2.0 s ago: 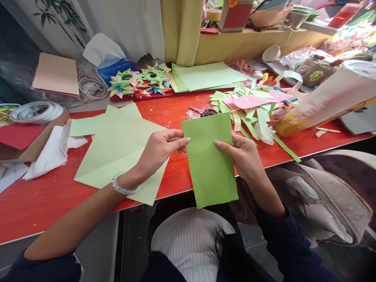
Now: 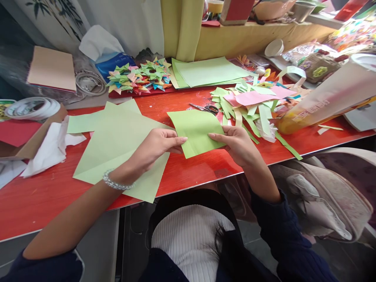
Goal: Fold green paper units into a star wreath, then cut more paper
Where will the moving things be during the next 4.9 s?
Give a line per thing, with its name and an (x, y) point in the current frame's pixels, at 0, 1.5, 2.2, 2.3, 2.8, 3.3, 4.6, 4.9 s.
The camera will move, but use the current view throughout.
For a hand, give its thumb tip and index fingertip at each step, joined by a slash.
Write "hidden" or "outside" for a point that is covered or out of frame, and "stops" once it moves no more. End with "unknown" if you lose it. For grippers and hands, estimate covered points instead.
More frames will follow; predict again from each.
bright green paper sheet: (197, 132) (184, 155) (185, 159) (185, 159) (183, 159) (181, 155) (163, 131) (200, 153)
large pale green paper sheet: (122, 150) (163, 171) (122, 171) stops
pink patterned ruler: (194, 111) (194, 111) (201, 126) (201, 130) (205, 133) (205, 133) (225, 122) (227, 126)
left hand: (189, 138)/(185, 146) (172, 125)/(169, 120) (171, 130)/(171, 124) (171, 130)/(172, 123) (171, 128)/(171, 121) (168, 125)/(167, 118) (153, 103)/(153, 89) (186, 126)/(187, 120)
right hand: (208, 135)/(205, 131) (207, 152)/(209, 156) (203, 128)/(205, 122) (202, 132)/(203, 123) (216, 113)/(215, 113) (208, 110)/(205, 107) (213, 107)/(211, 93) (219, 105)/(213, 97)

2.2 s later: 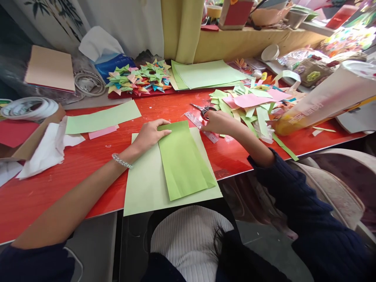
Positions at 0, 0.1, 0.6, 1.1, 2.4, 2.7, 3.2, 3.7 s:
bright green paper sheet: (184, 160) (185, 160) (183, 160) (181, 155) (163, 131) (200, 154) (194, 158) (195, 159)
pink patterned ruler: (201, 127) (201, 131) (205, 134) (205, 134) (224, 123) (226, 127) (203, 140) (202, 141)
left hand: (171, 131)/(171, 125) (171, 131)/(172, 124) (172, 129)/(171, 122) (168, 126)/(167, 119) (154, 104)/(154, 90) (186, 127)/(187, 121) (179, 128)/(182, 121) (180, 129)/(183, 122)
right hand: (203, 129)/(205, 123) (202, 133)/(202, 124) (215, 114)/(214, 114) (207, 112)/(205, 109) (212, 108)/(211, 95) (219, 107)/(212, 99) (198, 124)/(193, 117) (197, 129)/(189, 122)

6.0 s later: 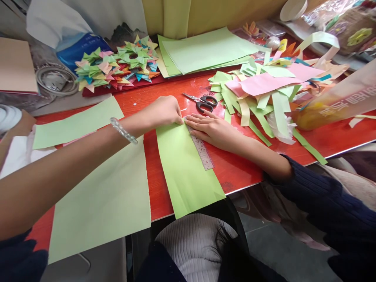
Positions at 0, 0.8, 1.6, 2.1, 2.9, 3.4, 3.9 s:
pink patterned ruler: (199, 146) (198, 143) (199, 147) (199, 149) (199, 151) (200, 156) (201, 160)
left hand: (181, 124)/(177, 125) (172, 125)/(172, 129) (172, 124)/(172, 128) (172, 124)/(171, 128) (181, 130)/(180, 136) (172, 125)/(169, 128) (171, 126)/(169, 128)
right hand: (192, 132)/(182, 122) (192, 132)/(187, 118) (192, 135)/(186, 121) (192, 137)/(187, 121) (190, 145)/(185, 113) (189, 150)/(184, 119) (194, 149)/(190, 127)

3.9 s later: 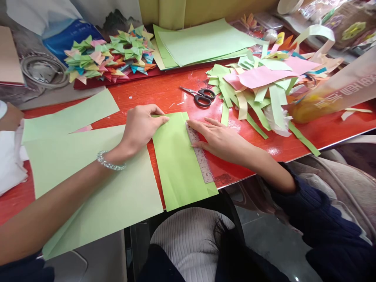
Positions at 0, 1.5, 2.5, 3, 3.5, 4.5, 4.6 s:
pink patterned ruler: (200, 154) (203, 166) (205, 170) (209, 183) (209, 183) (210, 185) (210, 186)
left hand: (169, 119)/(166, 121) (167, 115)/(165, 119) (182, 123)/(180, 128) (166, 112)/(161, 115) unknown
right hand: (192, 143)/(188, 121) (192, 169)/(191, 130) (193, 169)/(190, 130) (197, 186)/(194, 143) stops

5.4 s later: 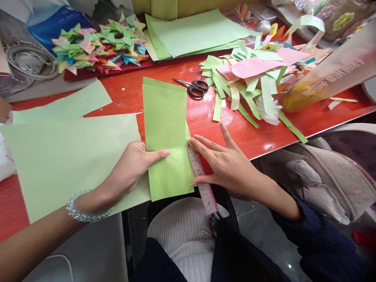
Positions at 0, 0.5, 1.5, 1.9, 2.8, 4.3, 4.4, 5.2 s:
bright green paper sheet: (169, 139) (169, 139) (180, 142) (190, 165) (158, 134) (163, 133) (164, 134) (174, 138)
pink patterned ruler: (202, 177) (200, 179) (199, 179) (200, 183) (187, 147) (188, 126) (186, 124) (182, 102)
left hand: (173, 152)/(174, 145) (173, 153)/(174, 145) (175, 153)/(169, 161) (175, 156)/(177, 156) (159, 141)/(171, 129) (150, 130)/(148, 109) (149, 123)/(145, 108) (137, 124)/(120, 132)
right hand: (189, 182)/(191, 139) (188, 184)/(187, 142) (187, 195)/(191, 137) (187, 198)/(184, 147) (182, 156)/(173, 119) (182, 130)/(173, 113) (180, 124)/(175, 109) (191, 102)/(191, 107)

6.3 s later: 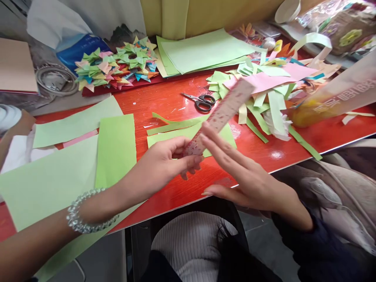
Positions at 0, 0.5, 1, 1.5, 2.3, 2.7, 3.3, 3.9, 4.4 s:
bright green paper sheet: (185, 135) (186, 146) (157, 155) (168, 157) (166, 156) (167, 155) (160, 152) (160, 150) (158, 146)
pink patterned ruler: (217, 119) (148, 142) (197, 125) (210, 137) (184, 158) (188, 159) (188, 159) stops
left hand: (205, 152)/(203, 156) (152, 147)/(152, 142) (183, 136)/(186, 159) (171, 169)/(164, 138) (159, 146)/(148, 121) (155, 144)/(143, 119) (137, 123)/(125, 101) (153, 140)/(153, 139) (154, 143)/(155, 140)
right hand: (209, 194)/(208, 134) (202, 142)/(210, 126) (194, 121)/(178, 113) (199, 141)/(192, 136) (186, 168)/(173, 144) (186, 169)/(175, 144) (186, 170)/(177, 146) (188, 169)/(176, 145) (187, 169)/(178, 147)

